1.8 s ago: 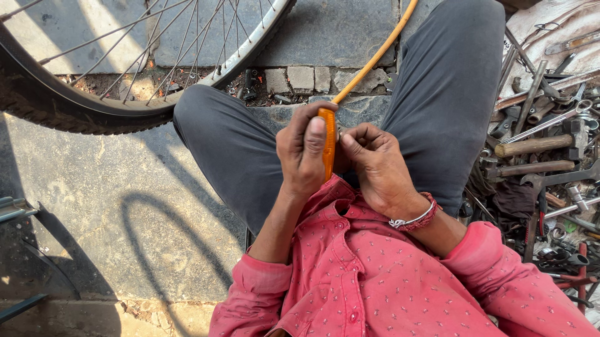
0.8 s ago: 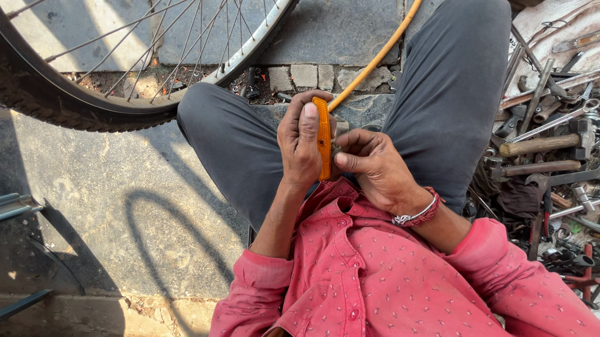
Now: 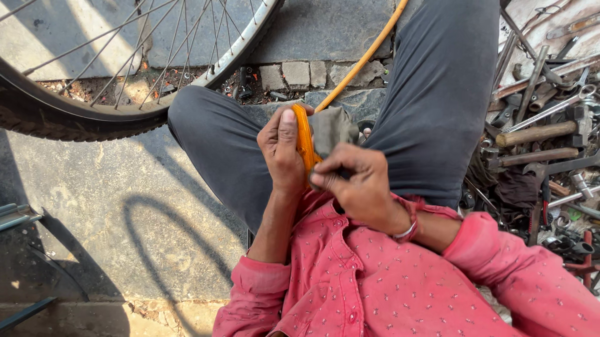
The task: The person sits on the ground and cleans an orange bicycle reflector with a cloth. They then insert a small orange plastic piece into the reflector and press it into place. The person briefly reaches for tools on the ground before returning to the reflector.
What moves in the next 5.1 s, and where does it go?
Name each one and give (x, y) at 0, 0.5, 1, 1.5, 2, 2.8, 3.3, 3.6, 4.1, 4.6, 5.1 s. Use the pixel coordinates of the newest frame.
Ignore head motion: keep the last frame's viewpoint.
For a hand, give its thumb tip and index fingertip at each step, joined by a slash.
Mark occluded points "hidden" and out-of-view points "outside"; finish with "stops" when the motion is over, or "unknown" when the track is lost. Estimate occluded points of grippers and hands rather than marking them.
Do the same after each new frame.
orange bicycle reflector: (305, 141) (311, 143) (296, 135) (292, 136) (289, 139) (263, 140) (292, 137) (295, 136) (299, 125) hidden hidden
orange bicycle reflector: hidden hidden (316, 156) (309, 155) (311, 155) (303, 138) (327, 113) (321, 107) (316, 99) hidden hidden
grey-green cloth: (331, 134) (335, 139) (333, 141) (331, 157) (345, 145) (339, 75) stops
left hand: (288, 111)/(310, 114) (296, 116)/(316, 117) (267, 102)/(292, 99) (262, 104)/(276, 98) (261, 110)/(285, 103) (229, 115)/(251, 108) (300, 109)/(303, 101) (302, 104)/(306, 100) (310, 104)/(311, 86) (284, 102)/(291, 96) (266, 107)/(276, 100)
right hand: (311, 171)/(318, 168) (310, 168)/(318, 170) (315, 186)/(323, 184) (336, 153)/(340, 148) (353, 130)/(358, 126) (327, 150)/(328, 136) (363, 111)/(347, 124) (354, 117)/(345, 120) (336, 130)/(343, 105) (567, 107)/(570, 103) (486, 106)/(488, 102)

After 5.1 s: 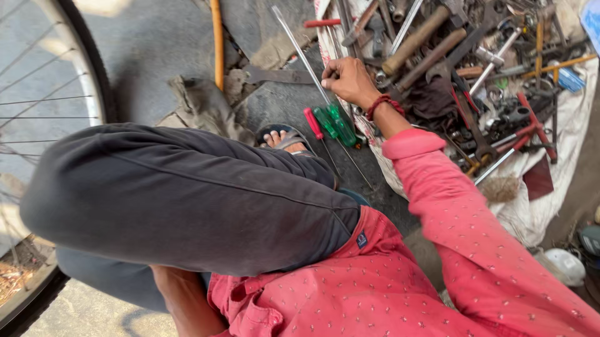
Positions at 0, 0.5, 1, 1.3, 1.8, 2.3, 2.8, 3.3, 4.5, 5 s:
orange bicycle reflector: hidden hidden (184, 245) (203, 277) (162, 307) (159, 310) (170, 326) (167, 330) (169, 323) (168, 323)
orange bicycle reflector: hidden hidden (152, 234) (164, 267) (163, 294) (163, 297) (174, 315) (171, 320) (168, 309) (167, 311)
small orange plastic piece: hidden hidden (361, 126) (248, 213) (185, 279) (192, 282) (202, 281) (203, 281) (194, 278) (195, 274)
left hand: (152, 237)/(161, 219) (159, 221)/(162, 206) (138, 240)/(148, 216) (193, 252)/(180, 251) (185, 286)/(172, 265) (196, 287)/(174, 269) (202, 289)/(181, 291) (201, 292)/(180, 293) (192, 289)/(174, 280) (189, 287)/(173, 284)
right hand: (325, 84)/(324, 78) (363, 159)/(362, 155) (359, 131)/(362, 124) (252, 215)/(250, 207) (186, 281)/(170, 282) (200, 278)/(185, 287) (213, 269)/(201, 263) (213, 261)/(201, 257) (199, 276)/(192, 270) (211, 269)/(200, 262)

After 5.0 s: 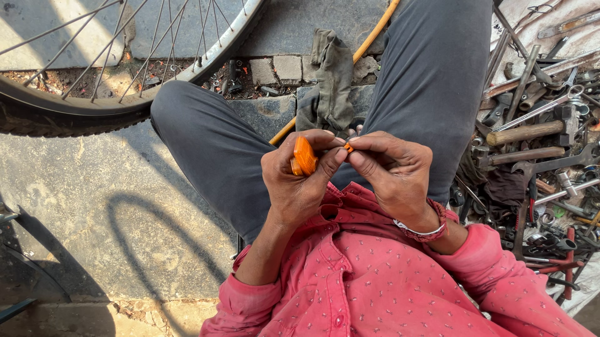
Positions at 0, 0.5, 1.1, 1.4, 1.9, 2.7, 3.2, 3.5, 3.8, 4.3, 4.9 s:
orange bicycle reflector: (296, 167) (315, 178) (305, 172) (312, 178) (314, 179) (311, 176) (310, 169) (306, 155) (303, 143) (297, 125) (304, 129)
orange bicycle reflector: (305, 156) (326, 171) (314, 163) (323, 169) (323, 170) (320, 167) (318, 159) (309, 144) (301, 135) (317, 142) (323, 146)
small orange plastic piece: (348, 147) (353, 151) (352, 149) (354, 149) (356, 149) (358, 148) (357, 145) (366, 130) (344, 137) (326, 146) (329, 147)
left hand: (343, 152)/(332, 138) (352, 155)/(346, 145) (347, 151)/(338, 142) (349, 151)/(343, 143) (352, 151)/(344, 146) (353, 152)/(346, 147) (353, 151)/(345, 141) (281, 119)/(314, 111) (278, 104)/(308, 104) (308, 115)/(326, 111) (326, 120)/(328, 105)
right hand: (354, 156)/(352, 143) (361, 150)/(355, 147) (361, 154)/(355, 141) (360, 156)/(356, 142) (363, 154)/(359, 142) (369, 153)/(362, 141) (368, 147)/(361, 139) (372, 135)/(372, 121) (346, 138)/(342, 131) (332, 146)/(330, 140) (333, 147)/(332, 141)

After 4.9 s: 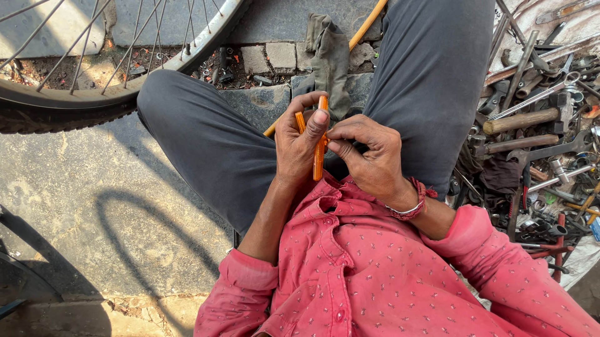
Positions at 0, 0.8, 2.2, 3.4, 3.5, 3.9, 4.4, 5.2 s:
orange bicycle reflector: (300, 123) (300, 120) (301, 126) (310, 141) (312, 143) (311, 146) (296, 138) (296, 142)
orange bicycle reflector: (321, 140) (318, 141) (321, 142) (325, 146) (326, 146) (326, 145) (315, 129) (327, 119)
small orange plastic piece: (326, 141) (324, 141) (327, 143) hidden hidden hidden (317, 132) (328, 127)
left hand: (323, 113)/(325, 97) (310, 108)/(329, 99) (319, 118)/(323, 96) (338, 137)/(328, 101) (340, 140)/(327, 103) (339, 141)/(326, 104) (296, 119)/(301, 84) (330, 132)/(321, 123)
right hand: (331, 141)/(329, 134) (328, 143)/(331, 135) (331, 144)/(332, 137) (334, 150)/(332, 149) (334, 150)/(333, 151) (333, 146)/(333, 151) (326, 158)/(329, 118) (333, 147)/(336, 117)

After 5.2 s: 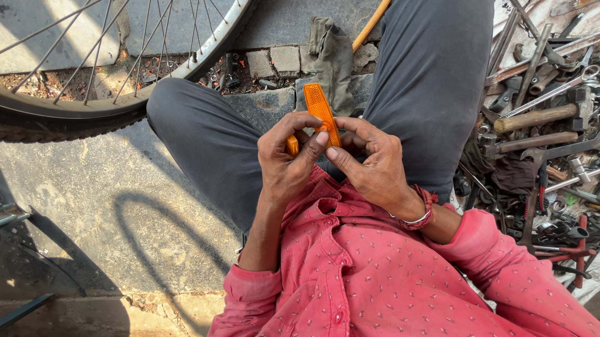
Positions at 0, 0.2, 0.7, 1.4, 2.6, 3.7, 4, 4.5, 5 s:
orange bicycle reflector: (292, 145) (290, 146) (296, 152) (297, 153) (280, 144) (294, 150) (298, 155) (251, 148) (299, 168)
orange bicycle reflector: (322, 122) (321, 123) (324, 123) (325, 122) (315, 140) (339, 141) (334, 152) (339, 159) (340, 155)
small orange plastic piece: (323, 129) (323, 131) (326, 131) (327, 132) hidden (332, 148) (333, 150) (334, 154) (336, 158)
left hand: (326, 134)/(317, 125) (325, 136)/(316, 128) (330, 138)/(323, 130) (330, 138)/(316, 123) (320, 150)/(284, 97) (328, 148)/(323, 147) (326, 159)/(322, 144) (320, 161)/(322, 156) (331, 157)/(329, 140)
right hand: (329, 149)/(331, 119) (329, 149)/(332, 119) (331, 152)/(334, 120) (334, 151)/(335, 121) (335, 162)/(326, 132) (350, 149)/(339, 127) (340, 161)/(333, 141) (349, 153)/(337, 140) (358, 145)/(335, 130)

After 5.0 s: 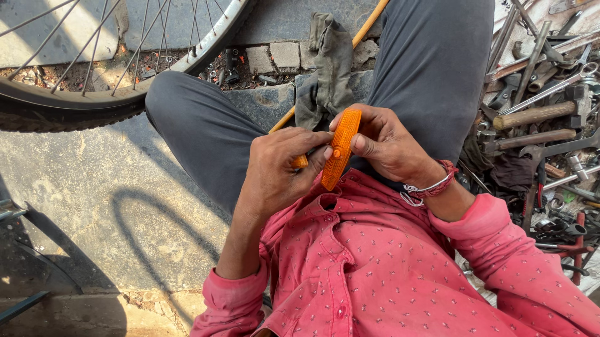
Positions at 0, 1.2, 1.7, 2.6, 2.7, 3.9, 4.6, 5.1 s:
orange bicycle reflector: (299, 162) (255, 151) (260, 155) (300, 152) (297, 147) (302, 151) (312, 160) (306, 156)
orange bicycle reflector: (340, 150) (344, 151) (351, 153) (340, 135) (338, 133) (346, 128) (337, 130) (344, 129)
small orange plastic piece: (337, 153) hidden hidden (336, 142) (333, 141) (342, 134) (339, 136) (338, 137)
left hand: (331, 151)/(330, 135) (328, 160)/(331, 152) (335, 162)/(334, 154) (328, 142)/(326, 136) (325, 142)/(322, 137) (334, 139)/(332, 131) (327, 143)/(323, 134) (333, 139)/(330, 131)
right hand: (358, 139)/(335, 125) (345, 135)/(325, 139) (343, 132)/(328, 142) (352, 131)/(334, 108) (350, 135)/(333, 111) (362, 116)/(340, 97) (347, 136)/(331, 110) (359, 128)/(337, 104)

